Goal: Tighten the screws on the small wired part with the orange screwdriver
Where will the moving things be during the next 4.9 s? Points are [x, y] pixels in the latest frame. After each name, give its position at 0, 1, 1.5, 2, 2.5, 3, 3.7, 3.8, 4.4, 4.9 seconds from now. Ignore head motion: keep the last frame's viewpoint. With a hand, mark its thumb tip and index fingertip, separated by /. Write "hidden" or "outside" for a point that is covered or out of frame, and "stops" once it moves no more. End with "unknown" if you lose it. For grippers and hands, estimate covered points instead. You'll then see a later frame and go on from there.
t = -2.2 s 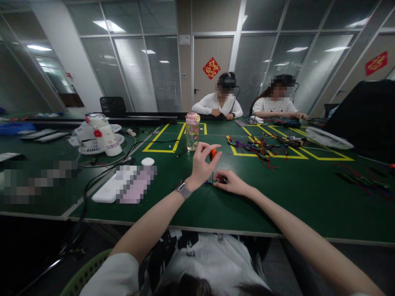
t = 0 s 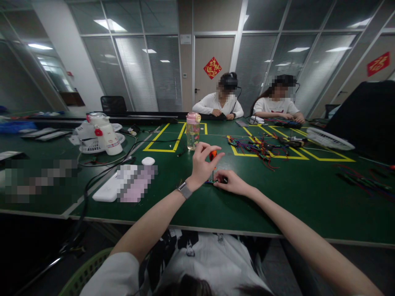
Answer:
left hand: [223, 153]/[221, 149] [218, 151]/[222, 145] [214, 151]/[221, 143] [214, 151]/[222, 142] [215, 151]/[222, 145] [218, 151]/[223, 146] [216, 151]/[222, 143] [219, 152]/[221, 144] stops

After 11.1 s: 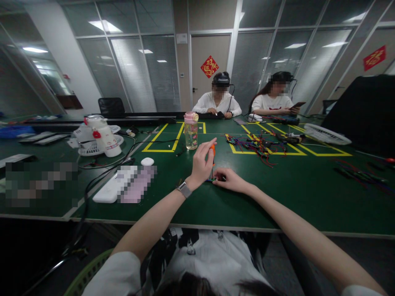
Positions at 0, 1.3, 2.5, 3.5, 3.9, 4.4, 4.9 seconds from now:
left hand: [212, 149]/[218, 140] [220, 152]/[220, 146] [214, 150]/[220, 144] [218, 151]/[218, 148] [213, 149]/[216, 143] [213, 149]/[217, 139] [214, 150]/[220, 141]

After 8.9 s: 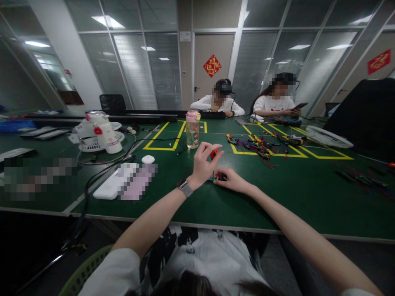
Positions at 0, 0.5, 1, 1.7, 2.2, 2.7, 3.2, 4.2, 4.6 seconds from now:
left hand: [222, 152]/[222, 147] [220, 151]/[221, 145] [217, 150]/[221, 142] [220, 151]/[221, 144] [219, 151]/[221, 143] [217, 151]/[221, 142] [216, 149]/[219, 139] [216, 149]/[221, 140] [214, 150]/[221, 141]

